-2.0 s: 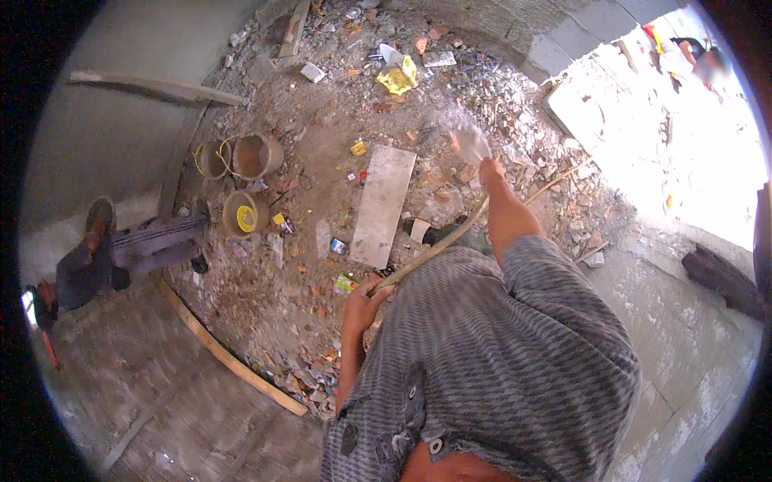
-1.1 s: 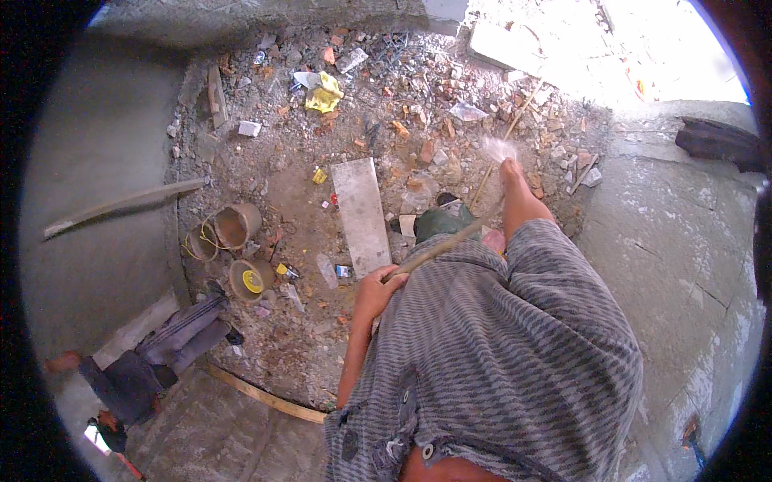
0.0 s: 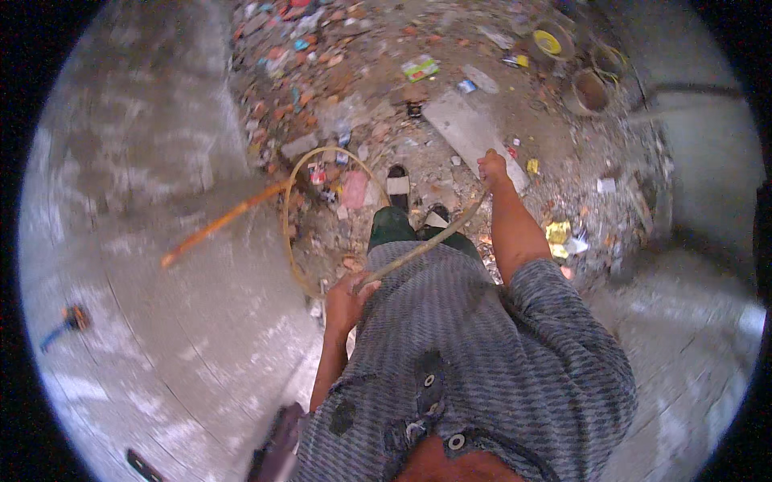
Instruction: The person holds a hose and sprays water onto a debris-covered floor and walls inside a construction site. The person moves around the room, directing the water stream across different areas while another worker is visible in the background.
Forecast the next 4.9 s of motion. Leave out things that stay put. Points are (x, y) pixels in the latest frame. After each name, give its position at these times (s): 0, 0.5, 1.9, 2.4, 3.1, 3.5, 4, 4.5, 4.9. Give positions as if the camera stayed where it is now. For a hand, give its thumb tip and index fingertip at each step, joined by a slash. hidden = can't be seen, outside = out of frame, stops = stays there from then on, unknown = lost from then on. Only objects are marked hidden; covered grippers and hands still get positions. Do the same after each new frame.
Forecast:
yellowish water hose: (416, 252) (415, 298) (406, 381) (398, 380) (382, 289) (408, 276) (391, 282) (360, 327) (359, 315)
flat pink plastic piece: (355, 189) (355, 189) (355, 189) (355, 189) (355, 189) (366, 182) (361, 169) (399, 172) (517, 281)
left hand: (375, 285)/(367, 275) (385, 341)/(380, 334) (398, 419)/(398, 414) (402, 406)/(398, 402) (383, 330)/(383, 332) (397, 329)/(392, 329) (372, 333)/(370, 333) (329, 360)/(326, 355) (314, 342)/(306, 346)
right hand: (479, 151)/(478, 160) (443, 181)/(452, 180) (369, 269)/(377, 272) (350, 274)/(352, 269) (364, 203)/(371, 200) (371, 181)/(379, 177) (367, 178)/(370, 178) (420, 180)/(423, 174) (518, 301)/(520, 299)

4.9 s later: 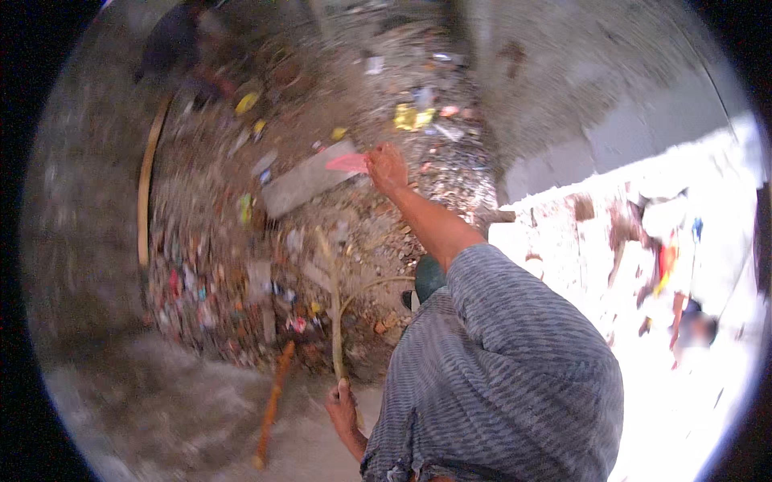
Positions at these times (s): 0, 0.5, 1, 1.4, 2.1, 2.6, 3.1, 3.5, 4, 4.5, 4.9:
yellowish water hose: (337, 325) (350, 233) (617, 358) (623, 364) (444, 210) (436, 304) (423, 331) (430, 302) (401, 264) (394, 260) (380, 270)
flat pink plastic piece: (349, 163) (522, 235) (606, 205) hidden hidden hidden hidden hidden hidden hidden hidden
left hand: (343, 381)/(350, 392) (350, 266)/(345, 279) (453, 175)/(438, 188) (463, 178)/(447, 190) (435, 271)/(419, 277) (431, 362)/(422, 366) (414, 385)/(411, 390) (421, 355)/(419, 362) (423, 313)/(418, 319) (422, 302)/(415, 312) (400, 314)/(402, 325)
right hand: (371, 162)/(373, 160) (535, 244)/(532, 246) (612, 198)/(609, 204) (660, 113)/(661, 113) (483, 201)/(478, 188) (425, 144)/(421, 161) (394, 249)/(397, 249) (386, 233)/(384, 229) (304, 219)/(317, 215) (290, 205)/(301, 205) (283, 194)/(297, 200)

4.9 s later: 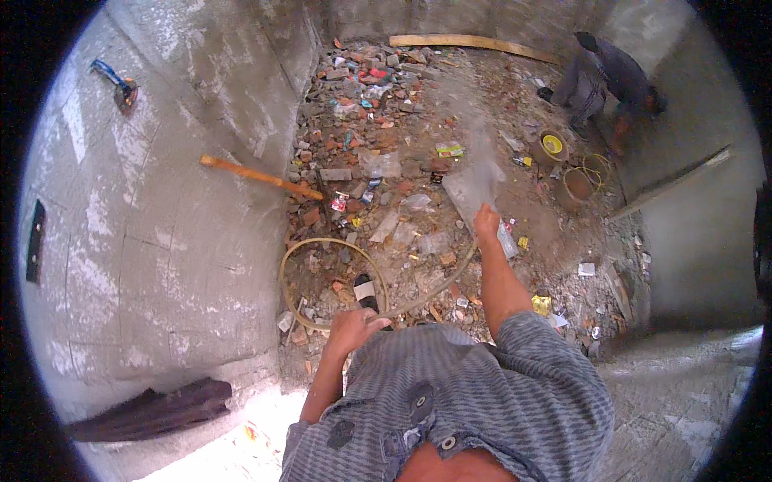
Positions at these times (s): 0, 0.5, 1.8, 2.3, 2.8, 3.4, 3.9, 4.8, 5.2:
yellowish water hose: (420, 300) (388, 246) (401, 168) (416, 166) (412, 165) (414, 165) (410, 176) (398, 192) (376, 219)
left hand: (386, 324)/(372, 323) (340, 251)/(332, 257) (373, 165)/(360, 175) (384, 161)/(371, 165) (382, 158)/(367, 165) (382, 159)/(370, 164) (382, 165)/(369, 172) (367, 179)/(355, 183) (339, 200)/(332, 200)
right hand: (483, 204)/(476, 216) (460, 173)/(463, 182) (455, 117)/(453, 127) (486, 131)/(478, 141) (477, 128)/(470, 140) (468, 122)/(465, 134) (475, 138)/(471, 151) (478, 159)/(476, 168) (473, 195)/(471, 203)

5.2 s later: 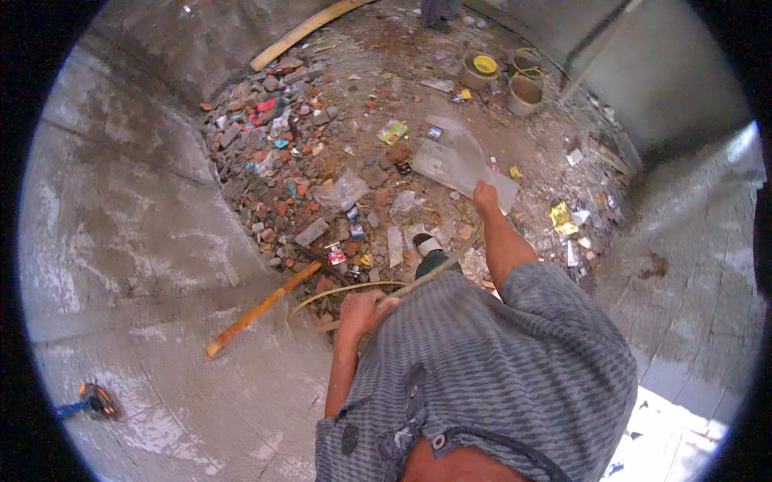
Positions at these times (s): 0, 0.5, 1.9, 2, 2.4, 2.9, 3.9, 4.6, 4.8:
yellowish water hose: (425, 278) (437, 284) (491, 150) (491, 148) (491, 146) (488, 147) (481, 156) (498, 148) (494, 145)
left hand: (398, 303)/(382, 302) (414, 303)/(398, 301) (487, 140)/(468, 149) (487, 139)/(469, 147) (486, 139)/(468, 148) (484, 139)/(465, 148) (487, 143)/(469, 153) stops
right hand: (478, 183)/(478, 189) (499, 188)/(497, 196) (508, 109)/(506, 116) (509, 107)/(507, 114) (508, 102)/(507, 109) (505, 102)/(504, 108) (503, 109)/(504, 114) (507, 107)/(511, 110) (511, 100)/(510, 107)

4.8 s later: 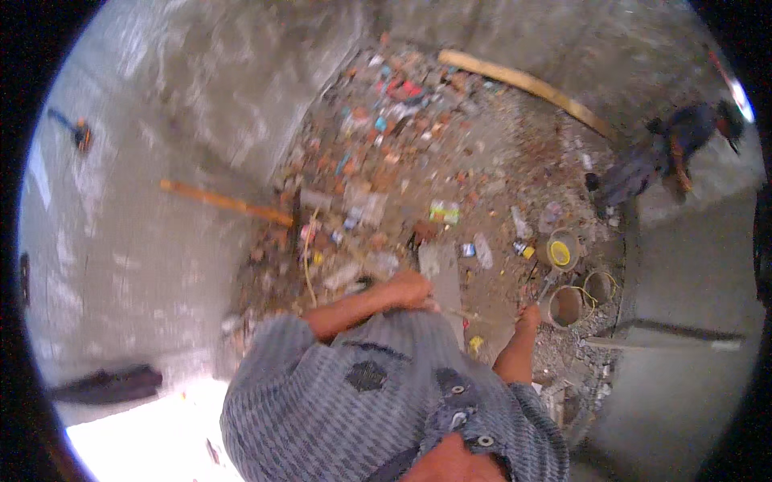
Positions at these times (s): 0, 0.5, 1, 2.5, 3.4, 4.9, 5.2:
yellowish water hose: (458, 313) (414, 308) (237, 313) (311, 243) (349, 267) (411, 261) (410, 269)
left hand: (435, 313)/(418, 300) (385, 313)/(372, 305) (360, 160)/(364, 175) (286, 270)/(283, 265) (323, 284)/(317, 282) (392, 270)/(380, 262) (385, 274)/(376, 263)
right hand: (531, 302)/(523, 304) (485, 245)/(483, 254) (327, 211)/(326, 215) (349, 153)/(346, 172) (386, 170)/(388, 187) (482, 195)/(472, 206) (480, 211)/(470, 221)

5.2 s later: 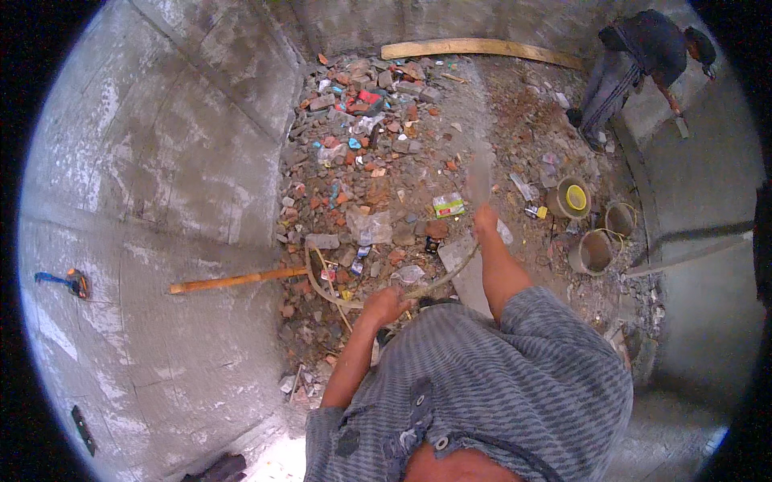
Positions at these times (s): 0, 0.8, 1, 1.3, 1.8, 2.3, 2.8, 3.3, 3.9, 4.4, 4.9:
yellowish water hose: (437, 283) (441, 286) (436, 299) (422, 324) (364, 394) (377, 406) (371, 455) (312, 475) outside (321, 477) outside
left hand: (414, 302)/(403, 293) (411, 305)/(402, 295) (407, 313)/(398, 303) (392, 341)/(383, 329) (327, 418)/(323, 407) (320, 436)/(313, 428) outside outside outside outside outside
right hand: (482, 199)/(476, 211) (495, 208)/(489, 217) (489, 222)/(484, 230) (475, 249)/(469, 259) (403, 309)/(402, 321) (421, 313)/(421, 325) (367, 356)/(374, 364) (310, 407)/(319, 414) (357, 442)/(359, 450) (380, 432)/(381, 433) (404, 473)/(406, 470)

